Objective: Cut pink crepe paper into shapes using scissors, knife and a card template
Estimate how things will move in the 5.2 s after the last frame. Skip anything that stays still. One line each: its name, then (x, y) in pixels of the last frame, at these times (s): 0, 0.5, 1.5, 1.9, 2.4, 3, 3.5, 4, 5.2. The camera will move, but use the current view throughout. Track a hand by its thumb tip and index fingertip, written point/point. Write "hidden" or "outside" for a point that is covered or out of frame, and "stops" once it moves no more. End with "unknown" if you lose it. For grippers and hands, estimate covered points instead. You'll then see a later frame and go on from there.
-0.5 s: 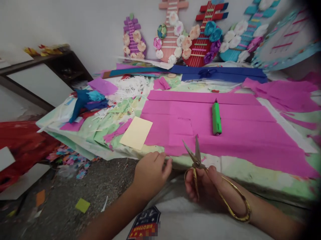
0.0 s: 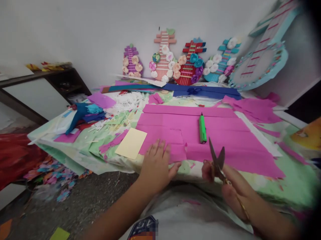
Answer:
gold-handled scissors: (222, 177) (197, 122) (174, 138) (178, 141) (180, 138) (188, 126) (182, 162) (166, 182) (163, 174)
pale yellow card template: (131, 143) (131, 143) (133, 142) (127, 146) (124, 147) stops
right hand: (222, 186)/(206, 176) (195, 130)/(203, 129) (177, 145)/(179, 139) (180, 148)/(183, 143) (184, 144)/(188, 140) (187, 130)/(193, 133) (187, 160)/(182, 180) (165, 180)/(161, 199) (154, 172)/(160, 182)

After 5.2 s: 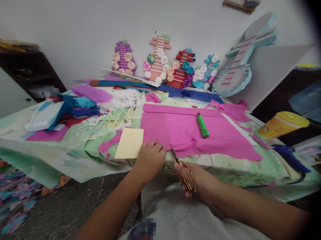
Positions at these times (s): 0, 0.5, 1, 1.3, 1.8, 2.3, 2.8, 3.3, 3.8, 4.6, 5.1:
gold-handled scissors: (180, 164) (179, 162) (180, 162) (178, 156) (177, 153) (175, 152) (176, 150) (175, 146) (176, 143) (178, 141) (175, 135)
left hand: (164, 153)/(163, 155) (165, 153)/(163, 155) (165, 153)/(165, 153) (166, 153)/(167, 151) (166, 153)/(167, 152) (165, 153)/(167, 152) (165, 154)/(167, 153) (166, 153)/(166, 152) (166, 153)/(168, 153) (166, 153)/(168, 152) (166, 150)/(167, 150)
right hand: (172, 164)/(177, 172) (174, 155)/(176, 171) (178, 156)/(178, 173) (176, 151)/(176, 166) (173, 150)/(173, 161) (170, 149)/(171, 160) (173, 140)/(175, 158) (171, 141)/(174, 154) (175, 135)/(175, 150) (177, 134)/(178, 152) (173, 129)/(175, 143)

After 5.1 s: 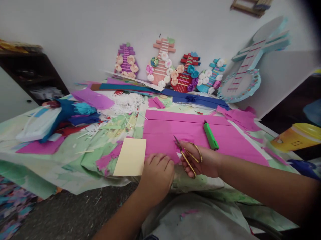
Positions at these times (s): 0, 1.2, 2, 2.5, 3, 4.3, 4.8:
gold-handled scissors: (183, 151) (180, 149) (180, 148) (189, 157) (250, 130) (205, 134) (199, 134)
small pink crepe paper piece: (186, 141) (186, 141) (186, 141) (186, 141) (186, 141) (186, 125) (184, 126)
left hand: (171, 168)/(173, 166) (171, 168)/(173, 168) (171, 168)/(173, 169) (172, 168)/(174, 167) (193, 161)/(190, 149) (183, 115)/(179, 117) (180, 115)/(177, 117)
right hand: (180, 143)/(182, 160) (177, 140)/(179, 156) (174, 141)/(177, 153) (189, 148)/(192, 167) (244, 138)/(244, 140) (212, 140)/(212, 135) (205, 140)/(204, 135)

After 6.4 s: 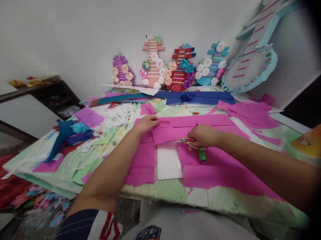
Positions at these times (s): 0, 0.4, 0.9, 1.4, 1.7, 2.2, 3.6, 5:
gold-handled scissors: (185, 141) (182, 139) (176, 142) (178, 141) (176, 141) (170, 141) (211, 161) (235, 175)
small pink crepe paper piece: (165, 133) (164, 132) (162, 132) (161, 132) (161, 131) (159, 129) (212, 199) (209, 206)
left hand: (161, 122)/(160, 124) (160, 121)/(159, 123) (159, 121)/(158, 122) (158, 121)/(156, 123) (158, 120)/(156, 122) (153, 118)/(152, 120) (197, 182)/(197, 171) (206, 175)/(205, 173)
right hand: (191, 145)/(195, 143) (187, 145)/(191, 140) (180, 148)/(184, 142) (184, 146)/(187, 142) (181, 147)/(184, 140) (173, 148)/(177, 141) (201, 177)/(206, 167) (234, 190)/(254, 188)

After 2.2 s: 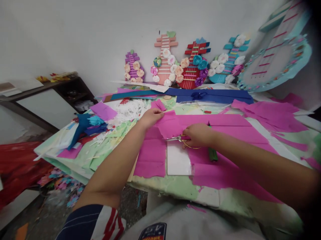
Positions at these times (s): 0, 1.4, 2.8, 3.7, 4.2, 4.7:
gold-handled scissors: (180, 139) (228, 161) (254, 177) (234, 166) (231, 163) (233, 166)
small pink crepe paper piece: (170, 125) (226, 197) (224, 203) (219, 189) (219, 191) (218, 199)
left hand: (165, 114)/(163, 116) (213, 180)/(211, 169) (223, 174)/(220, 172) (215, 163)/(214, 166) (216, 160)/(211, 170) (219, 162)/(215, 169)
right hand: (184, 145)/(187, 139) (216, 175)/(222, 167) (252, 193)/(275, 194) (231, 179)/(249, 179) (230, 177)/(242, 174) (230, 182)/(247, 175)

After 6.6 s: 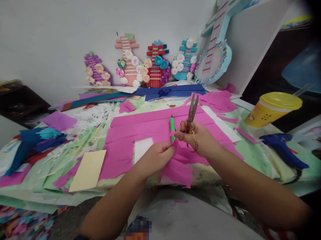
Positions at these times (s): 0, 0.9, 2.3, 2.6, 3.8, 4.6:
gold-handled scissors: (190, 124) (193, 123) (229, 99) (223, 92) (190, 116) (204, 116)
green utility knife: (173, 128) (173, 128) (173, 128) (173, 128) (191, 122) (205, 121)
large pink crepe paper sheet: (167, 135) (167, 135) (167, 135) (167, 135) (167, 135) (172, 125)
small pink crepe paper piece: (178, 167) (177, 165) (219, 102) (212, 111) stops
left hand: (175, 148)/(173, 157) (176, 148)/(170, 156) (150, 152)/(150, 151) (147, 151)/(143, 142) (129, 140)/(121, 134) (127, 144)/(124, 150)
right hand: (174, 133)/(183, 131) (178, 133)/(186, 130) (227, 106)/(233, 104) (213, 93)/(224, 97) (188, 120)/(191, 123) (202, 118)/(205, 121)

